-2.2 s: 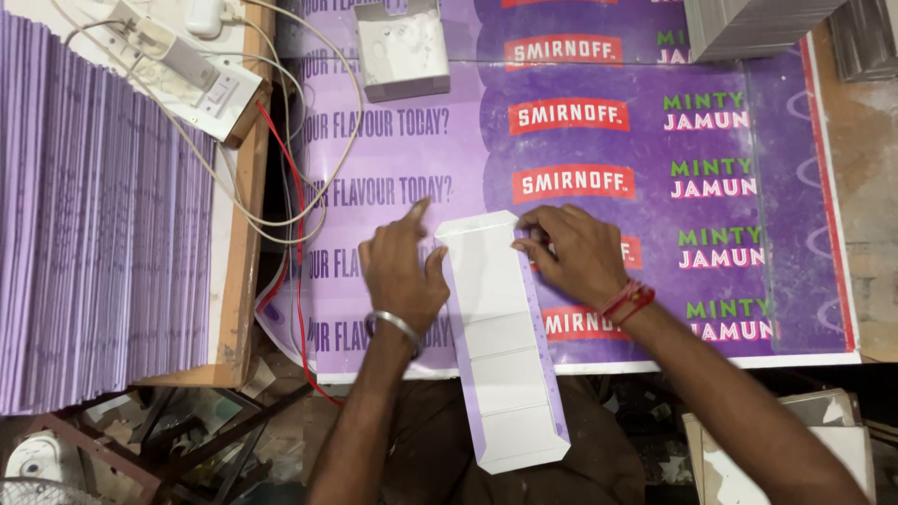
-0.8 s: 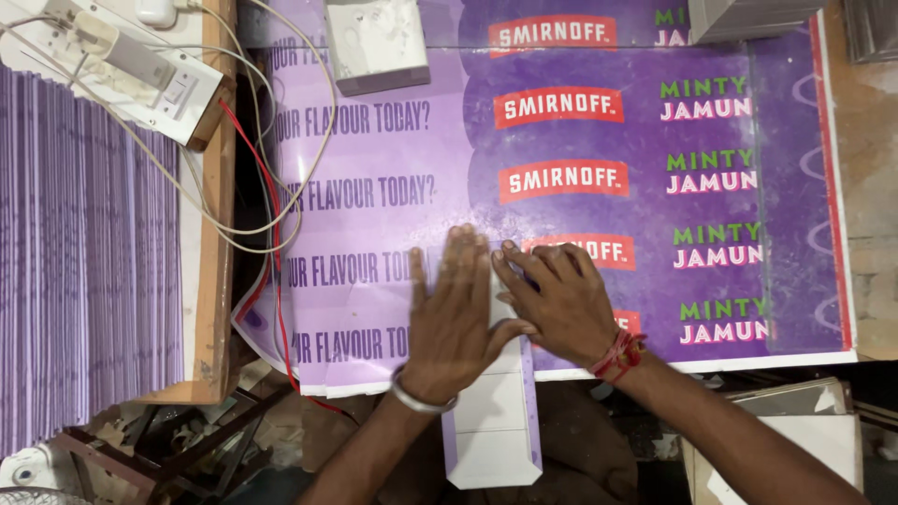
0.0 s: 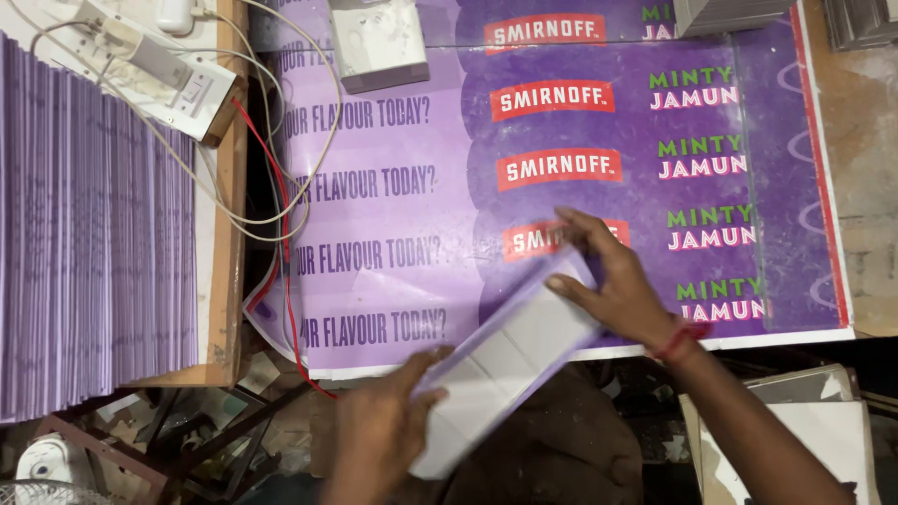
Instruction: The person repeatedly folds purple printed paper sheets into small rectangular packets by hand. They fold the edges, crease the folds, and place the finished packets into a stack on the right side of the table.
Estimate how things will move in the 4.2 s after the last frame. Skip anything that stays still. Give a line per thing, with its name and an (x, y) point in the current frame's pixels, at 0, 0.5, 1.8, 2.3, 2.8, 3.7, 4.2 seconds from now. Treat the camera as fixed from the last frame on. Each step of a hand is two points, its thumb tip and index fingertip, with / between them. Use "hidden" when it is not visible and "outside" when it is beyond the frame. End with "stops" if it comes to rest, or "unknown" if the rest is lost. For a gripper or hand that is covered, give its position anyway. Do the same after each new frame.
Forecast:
purple paper-wrapped card with white inner panels: (498, 362) (490, 311) (476, 297) (475, 299) (473, 299) (475, 306) (477, 312)
left hand: (444, 387)/(439, 348) (510, 283)/(507, 224) (443, 298)/(422, 311) (416, 208)/(401, 220) (424, 284)/(405, 258) (425, 235)/(405, 165) (430, 234)/(401, 191)
right hand: (548, 287)/(557, 225) (573, 326)/(580, 301) (469, 273)/(457, 221) (468, 272)/(454, 220) (466, 272)/(457, 217) (495, 220)/(501, 197) (485, 228)/(499, 184)

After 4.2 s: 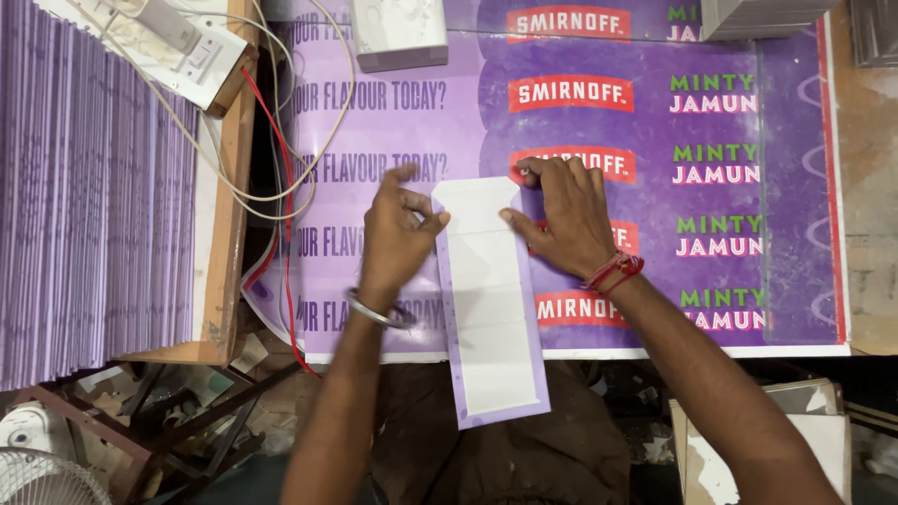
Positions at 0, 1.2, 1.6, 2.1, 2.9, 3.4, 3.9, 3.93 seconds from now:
purple paper-wrapped card with white inner panels: (490, 300) (494, 330) (490, 322) (490, 321) (502, 325) (489, 301) stops
left hand: (447, 218)/(419, 171) (507, 280)/(439, 208) (506, 265)/(442, 197) (459, 307)/(435, 248) (468, 284)/(450, 246) (451, 259)/(438, 229) stops
right hand: (504, 215)/(521, 171) (497, 234)/(502, 219) (506, 248)/(504, 220) (500, 268)/(508, 217) (520, 262)/(525, 225) (508, 249)/(524, 163) (513, 288)/(514, 227) (514, 305)/(515, 243)

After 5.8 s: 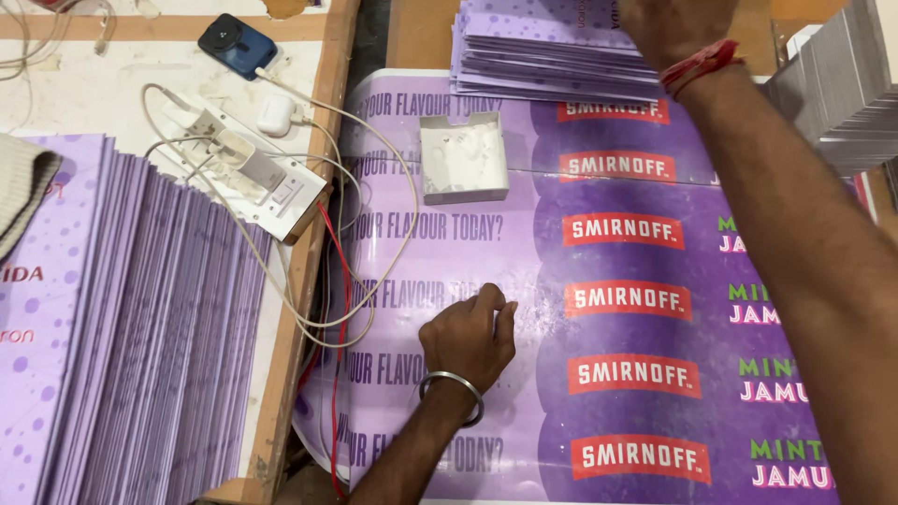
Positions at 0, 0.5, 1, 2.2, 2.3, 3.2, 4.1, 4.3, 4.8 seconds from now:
purple paper-wrapped card with white inner panels: hidden (577, 16) (584, 38) stops

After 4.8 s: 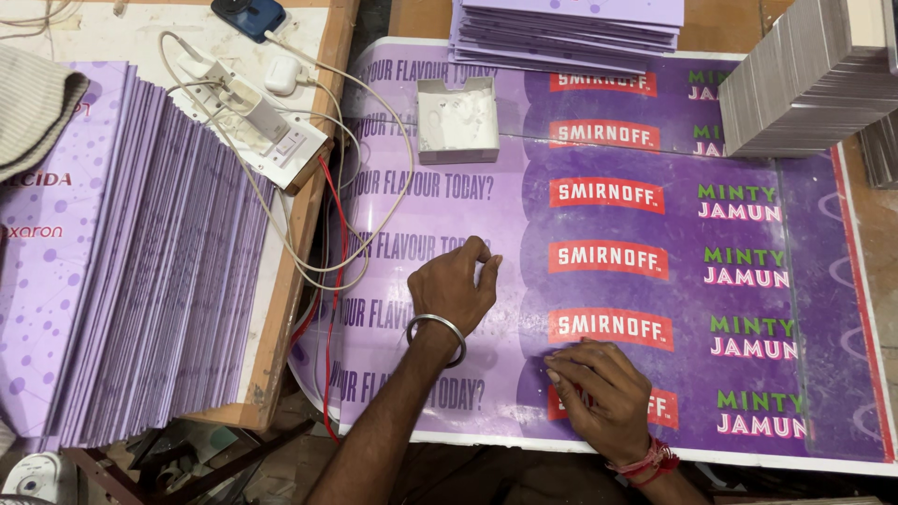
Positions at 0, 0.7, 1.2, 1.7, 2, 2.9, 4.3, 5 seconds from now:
left hand: (496, 260)/(482, 263) (495, 260)/(481, 263) (495, 261)/(481, 262) (497, 261)/(480, 263) (497, 257)/(480, 260) (495, 257)/(478, 261) (496, 255)/(479, 260) (524, 277)/(493, 238)
right hand: (550, 370)/(551, 361) (550, 370)/(550, 361) (551, 371)/(551, 362) (552, 371)/(553, 361) (540, 383)/(548, 360) (532, 418)/(522, 417) (519, 420)/(504, 431) (534, 326)/(597, 266)

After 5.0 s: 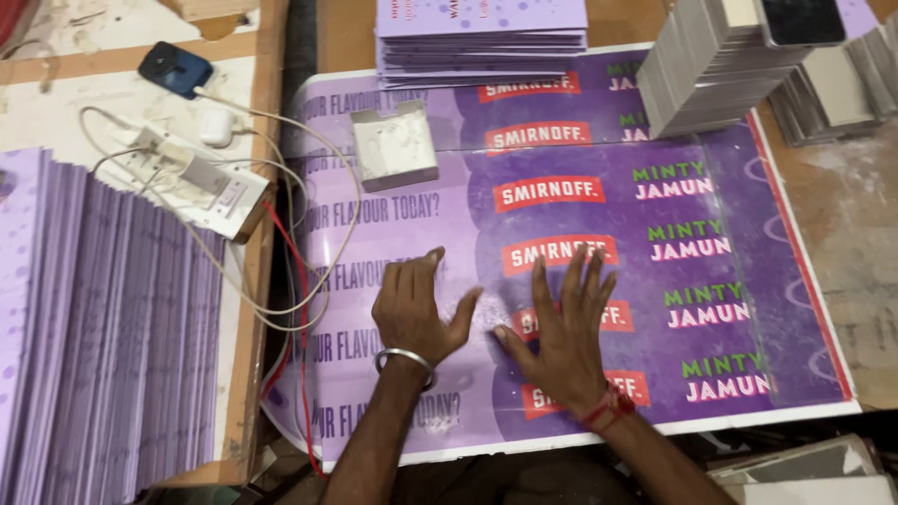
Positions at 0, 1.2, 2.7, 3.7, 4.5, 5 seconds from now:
left hand: (476, 285)/(440, 252) (511, 322)/(493, 305) (500, 300)/(511, 277) (503, 304)/(513, 276) (505, 307)/(513, 276) (504, 299)/(503, 258)
right hand: (495, 331)/(540, 265) (483, 322)/(490, 294) (514, 286)/(516, 272) (513, 291)/(517, 273) (514, 290)/(518, 272) (512, 343)/(518, 321)

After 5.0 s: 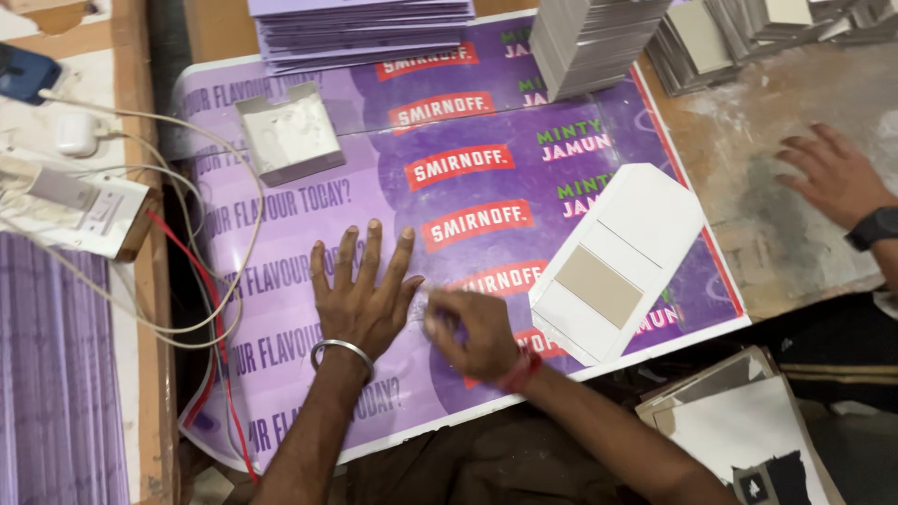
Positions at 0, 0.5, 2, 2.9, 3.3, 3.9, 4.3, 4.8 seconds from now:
purple-backed white sheet with a brown cardboard panel: (617, 264) (592, 316) (421, 331) (427, 344) (428, 344) (424, 351) (433, 299) (451, 342)
left hand: (418, 275)/(410, 233) (422, 281)/(400, 236) (353, 341)/(346, 308) (402, 324)/(370, 299) (429, 351)/(343, 310) (430, 333)/(354, 298) (373, 409)/(299, 386) (398, 373)/(398, 340)
right hand: (432, 318)/(434, 294) (559, 434)/(578, 360) (458, 317)/(430, 262) (458, 324)/(440, 287) (460, 327)/(444, 295) (433, 338)/(411, 290) (461, 289)/(461, 279) (522, 299)/(518, 227)

